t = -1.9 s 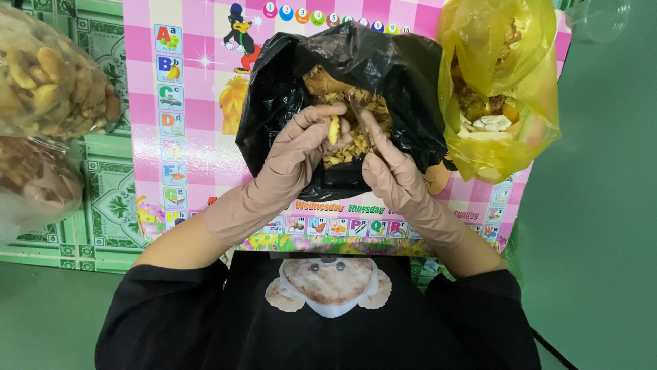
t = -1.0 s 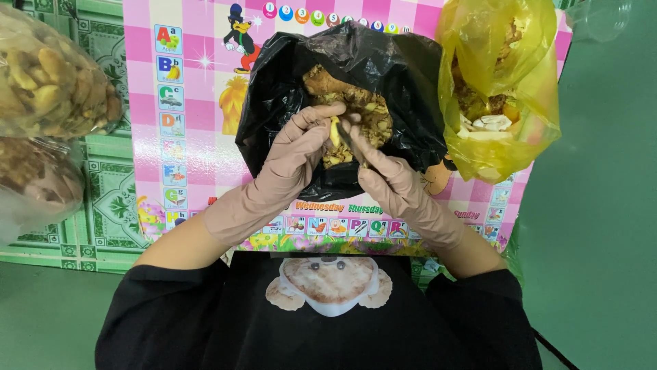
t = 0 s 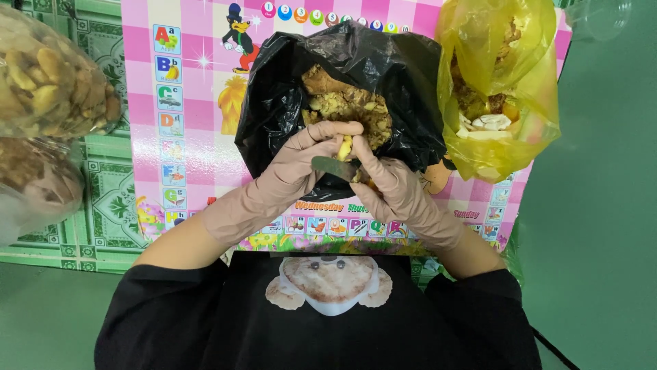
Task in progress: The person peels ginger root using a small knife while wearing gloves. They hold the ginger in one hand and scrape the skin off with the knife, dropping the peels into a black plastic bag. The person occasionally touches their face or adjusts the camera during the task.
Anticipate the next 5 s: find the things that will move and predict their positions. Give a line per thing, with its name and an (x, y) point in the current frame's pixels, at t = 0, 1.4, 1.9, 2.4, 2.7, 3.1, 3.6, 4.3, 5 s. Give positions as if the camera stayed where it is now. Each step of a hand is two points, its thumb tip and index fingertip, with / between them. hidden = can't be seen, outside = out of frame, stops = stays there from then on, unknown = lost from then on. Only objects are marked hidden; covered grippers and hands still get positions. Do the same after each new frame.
small knife with orange handle: (351, 174) (351, 172) (357, 161) (353, 170) (351, 169) (354, 163) (357, 154) (360, 139) (369, 133)
left hand: (322, 158)/(351, 126) (344, 148)/(351, 132) (339, 146)/(350, 132) (346, 145)/(354, 133) (345, 144)/(353, 132) (347, 145)/(355, 127) (345, 140)/(350, 134) (334, 131)/(342, 121) (333, 129)/(342, 125)
right hand: (362, 187)/(360, 147) (361, 187)/(358, 149) (358, 178)/(357, 159) (355, 187)/(354, 149) (358, 186)/(353, 162) (352, 187)/(352, 152) (357, 168)/(357, 133) (361, 155)/(358, 118) (358, 155)/(372, 99)

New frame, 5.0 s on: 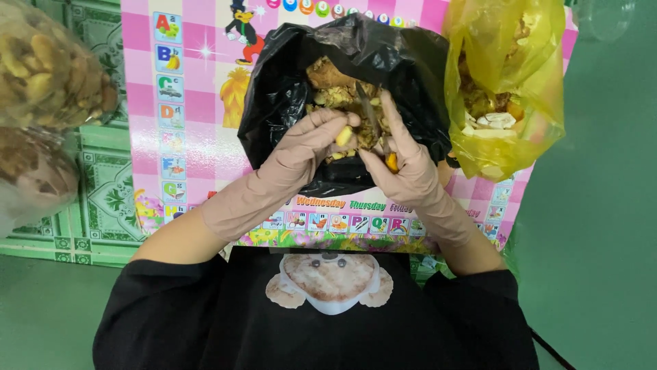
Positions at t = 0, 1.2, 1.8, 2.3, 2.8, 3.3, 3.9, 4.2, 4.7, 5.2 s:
small piece of ginger root: (344, 136) (342, 156) (341, 166) (347, 161) (357, 148) (354, 146) (353, 141) (357, 142) stops
small knife with orange handle: (376, 129) (361, 149) (368, 158) (388, 143) (371, 154) (355, 169) (361, 160) stops
left hand: (339, 124)/(348, 120) (340, 151)/(349, 140) (350, 156)/(357, 152) (351, 148)/(357, 149) (354, 149)/(359, 126) (348, 138)/(355, 121) (360, 158)/(361, 136) (359, 157)/(367, 131) (353, 154)/(367, 139) (346, 157)/(361, 150)
right hand: (364, 152)/(380, 94) (358, 192)/(361, 118) (365, 205)/(355, 131) (374, 159)/(379, 96) (374, 165)/(375, 115) (366, 179)/(359, 146) (358, 175)/(361, 129) (368, 180)/(370, 132) (367, 178)/(372, 132) (364, 179)/(369, 127)

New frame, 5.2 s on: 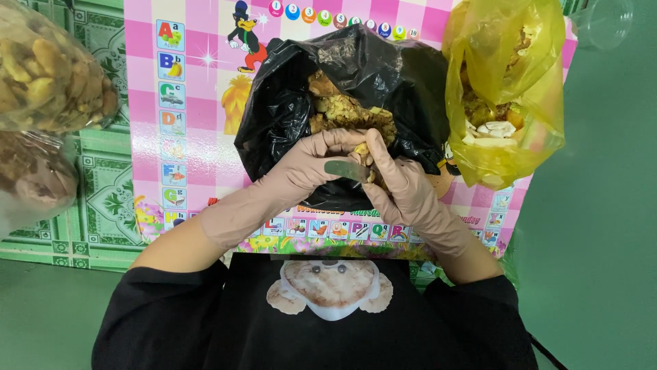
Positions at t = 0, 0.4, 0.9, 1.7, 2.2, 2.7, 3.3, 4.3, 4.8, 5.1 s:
small piece of ginger root: (361, 154) (359, 154) (358, 154) (357, 154) (354, 157) (350, 157) (352, 157) (348, 149) stops
small knife with orange handle: (363, 175) (360, 177) (360, 176) (362, 174) (356, 184) (356, 176) (355, 178) (355, 165) (368, 155) (369, 155)
left hand: (349, 167)/(364, 160) (356, 163)/(364, 142) (347, 165)/(355, 139) (339, 152)/(357, 139) (348, 152)/(360, 147) (351, 146)/(359, 141) (349, 144)/(361, 135) (340, 153)/(362, 131) (343, 133)/(355, 122) (334, 138)/(356, 124)
right hand: (366, 188)/(371, 137) (365, 192)/(372, 144) (365, 189)/(370, 146) (361, 187)/(372, 143) (363, 196)/(373, 152) (362, 189)/(363, 149) (358, 194)/(366, 153) (364, 176)/(358, 152) (372, 165)/(378, 125) (370, 168)/(374, 133)

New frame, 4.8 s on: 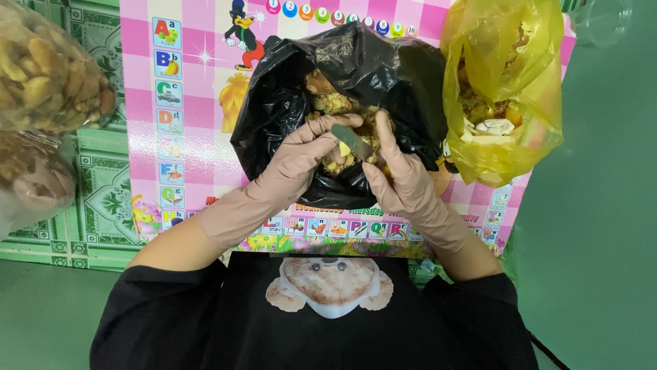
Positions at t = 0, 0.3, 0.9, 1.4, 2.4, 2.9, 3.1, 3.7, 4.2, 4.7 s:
small piece of ginger root: (344, 146) (342, 146) (350, 152) (350, 151) (348, 154) (350, 155) (349, 155) (344, 148) (340, 143) (343, 131)
small knife with orange handle: (365, 153) (366, 153) (354, 173) (356, 170) (356, 161) (361, 157) (364, 154) (370, 150) (359, 155) (349, 151)
left hand: (341, 131)/(352, 120) (331, 136)/(353, 122) (344, 145)/(360, 133) (348, 150)/(356, 133) (349, 154)/(356, 132) (350, 146)/(356, 136) (344, 145)/(354, 132) (326, 145)/(341, 130) (325, 138)/(347, 124) (314, 145)/(346, 119)
right hand: (370, 163)/(376, 123) (368, 166)/(371, 131) (362, 175)/(368, 144) (360, 187)/(363, 144) (361, 174)/(361, 146) (372, 167)/(368, 134) (370, 169)/(368, 133) (374, 162)/(381, 116) (360, 174)/(369, 129) (362, 167)/(356, 141)

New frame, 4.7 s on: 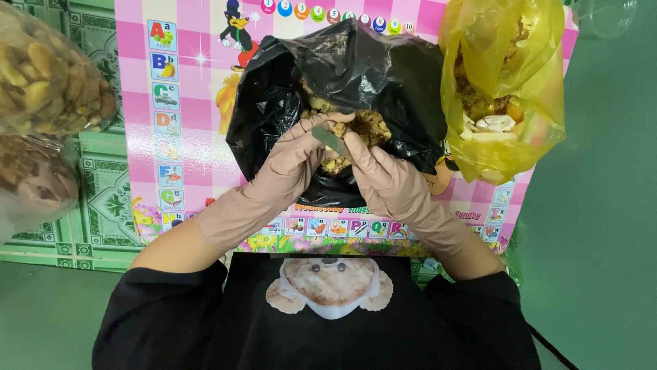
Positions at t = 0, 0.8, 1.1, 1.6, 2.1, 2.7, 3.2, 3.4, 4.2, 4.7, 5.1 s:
small piece of ginger root: (338, 133) (339, 132) (340, 132) (345, 145) (347, 149) (349, 153) (351, 159) (350, 158) (354, 156) (355, 152) (355, 148)
small knife with orange handle: (346, 151) (341, 149) (354, 157) (350, 168) (353, 170) (357, 173) (347, 174) (347, 170) (362, 158) (366, 151) (367, 148)
left hand: (309, 147)/(341, 119) (305, 145)/(337, 120) (312, 146)/(336, 119) (337, 145)/(348, 127) (346, 146)/(358, 137) (358, 150)/(360, 141) (345, 150)/(348, 148) (344, 152)/(342, 148) (365, 170)/(363, 144) (359, 165)/(360, 153) (359, 162)/(360, 134)
right hand: (360, 167)/(353, 141) (356, 172)/(351, 145) (364, 174)/(364, 143) (360, 180)/(364, 141) (360, 185)/(363, 143) (363, 189)/(366, 150) (357, 186)/(365, 145) (355, 182)/(354, 149) (364, 168)/(372, 131) (371, 169)/(374, 130) (375, 160)/(372, 120)

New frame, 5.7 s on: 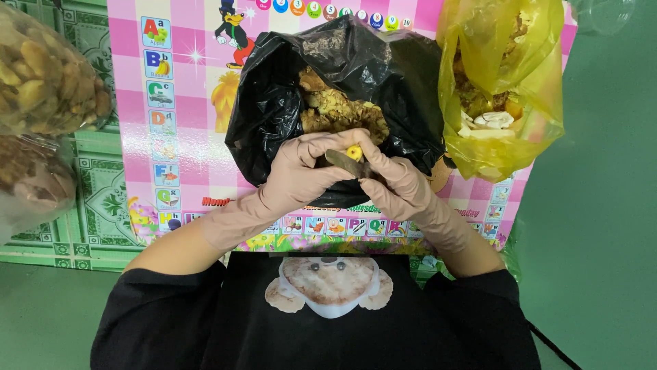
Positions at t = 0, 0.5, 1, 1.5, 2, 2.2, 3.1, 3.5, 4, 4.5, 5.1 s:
small piece of ginger root: (354, 153) (355, 151) (354, 144) (355, 150) (355, 152) (355, 151) (349, 141) (353, 144) (357, 151) (350, 142) (355, 137)
small knife with orange handle: (359, 170) (356, 163) (373, 148) (362, 166) (354, 167) (352, 163) (365, 143) (362, 165) (355, 159) (371, 138) (360, 162)
left hand: (356, 173)/(349, 148) (358, 167)/(348, 159) (357, 156)/(359, 135) (360, 164)/(357, 139) (348, 156)/(350, 144) (352, 159)/(350, 146) (349, 151)/(350, 135) (355, 153)/(357, 137) (353, 159)/(351, 159) (349, 148)/(357, 137) (341, 151)/(349, 130)
right hand: (358, 182)/(349, 141) (361, 180)/(357, 141) (373, 163)/(368, 137) (367, 180)/(367, 127) (360, 178)/(360, 131) (356, 174)/(361, 130) (376, 161)/(366, 131) (369, 176)/(368, 137) (358, 174)/(366, 140) (368, 152)/(366, 113) (369, 170)/(371, 123)

